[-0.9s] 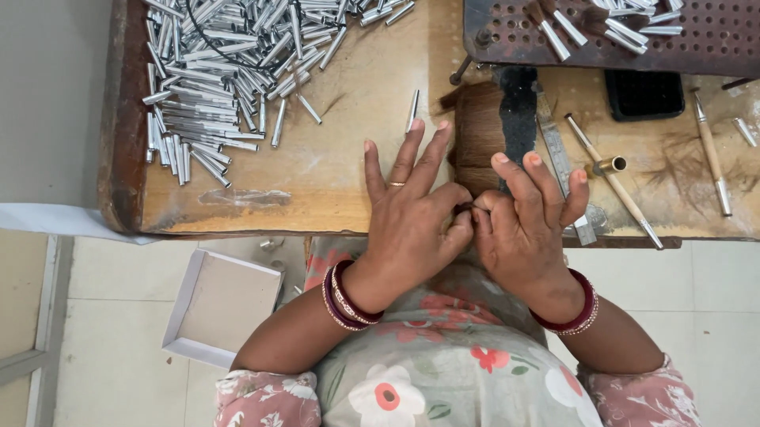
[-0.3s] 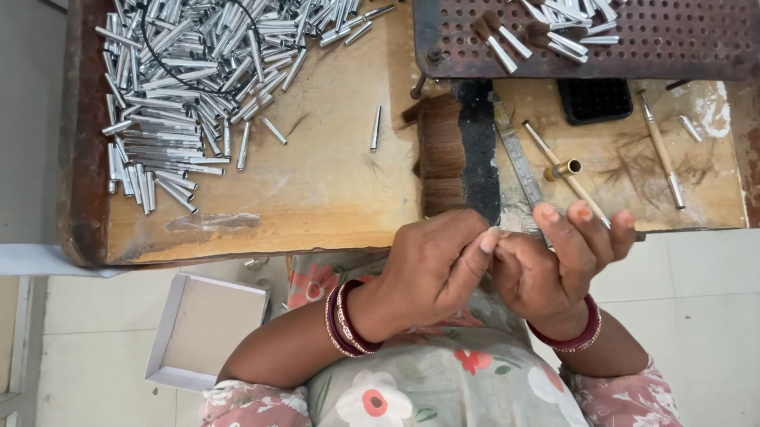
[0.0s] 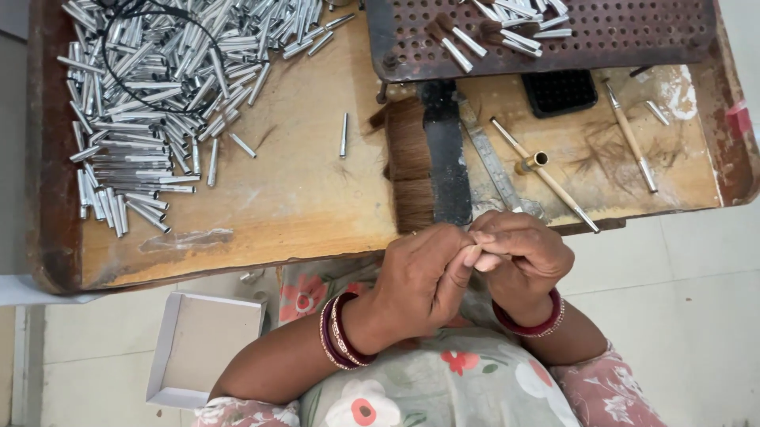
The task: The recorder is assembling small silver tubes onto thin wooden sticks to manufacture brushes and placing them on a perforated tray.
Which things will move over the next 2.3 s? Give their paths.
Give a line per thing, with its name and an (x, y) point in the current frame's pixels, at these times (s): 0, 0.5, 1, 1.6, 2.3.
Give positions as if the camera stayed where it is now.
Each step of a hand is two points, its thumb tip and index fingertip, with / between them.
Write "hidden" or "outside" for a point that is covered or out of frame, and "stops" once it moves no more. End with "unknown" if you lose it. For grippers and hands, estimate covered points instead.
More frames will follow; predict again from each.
small tuft of brown bristles: (501, 184) (557, 165) hidden hidden hidden
left hand: (477, 254)/(477, 257) (536, 195)/(556, 106) (535, 183)/(564, 103) (375, 201)/(365, 204) (357, 193)/(351, 190)
right hand: (471, 260)/(482, 241) (566, 159)/(565, 161) (540, 182)/(563, 142) (515, 180)/(542, 169) (510, 179)/(531, 170)

